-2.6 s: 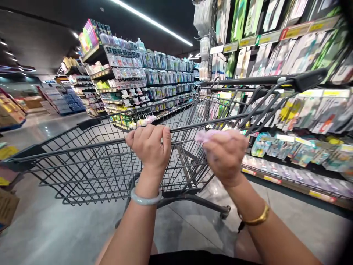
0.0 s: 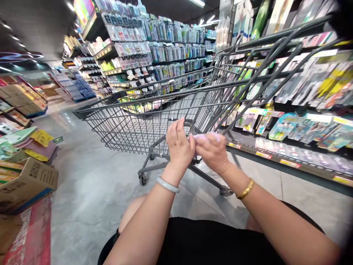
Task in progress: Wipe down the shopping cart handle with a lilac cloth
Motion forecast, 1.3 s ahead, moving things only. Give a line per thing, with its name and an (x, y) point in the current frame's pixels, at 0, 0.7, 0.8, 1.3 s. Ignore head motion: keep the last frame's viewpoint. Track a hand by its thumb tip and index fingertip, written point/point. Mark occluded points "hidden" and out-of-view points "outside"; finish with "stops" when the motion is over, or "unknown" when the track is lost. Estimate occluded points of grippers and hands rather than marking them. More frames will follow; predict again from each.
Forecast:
lilac cloth: (205, 138) (218, 132) (233, 118) (238, 114)
dark grey wire shopping cart: (168, 118) (176, 114) (176, 115) (177, 111)
left hand: (189, 135)/(183, 118) (218, 101)/(215, 77) (222, 98)/(215, 80) (224, 90)/(209, 91)
right hand: (198, 145)/(196, 147) (217, 129)/(213, 130) (237, 116)/(231, 115) (246, 111)/(241, 110)

